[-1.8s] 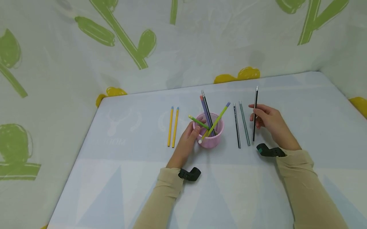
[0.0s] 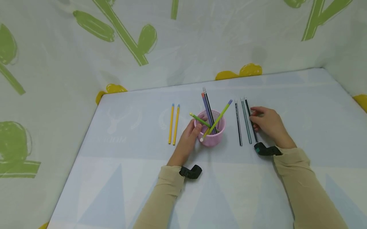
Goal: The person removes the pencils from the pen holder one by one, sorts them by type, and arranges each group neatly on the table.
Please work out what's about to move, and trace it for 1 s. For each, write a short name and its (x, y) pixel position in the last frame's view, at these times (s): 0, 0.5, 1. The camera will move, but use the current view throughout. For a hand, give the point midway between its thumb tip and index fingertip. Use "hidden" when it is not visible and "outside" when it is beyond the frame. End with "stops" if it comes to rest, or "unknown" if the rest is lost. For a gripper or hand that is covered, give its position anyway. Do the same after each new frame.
right hand: (251, 113) (252, 110) (251, 103)

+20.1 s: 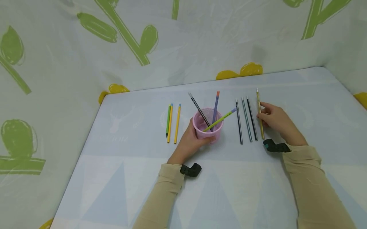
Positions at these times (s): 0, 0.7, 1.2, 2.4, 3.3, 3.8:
right hand: (258, 108) (259, 111) (257, 107) (229, 111) (214, 123) (211, 125)

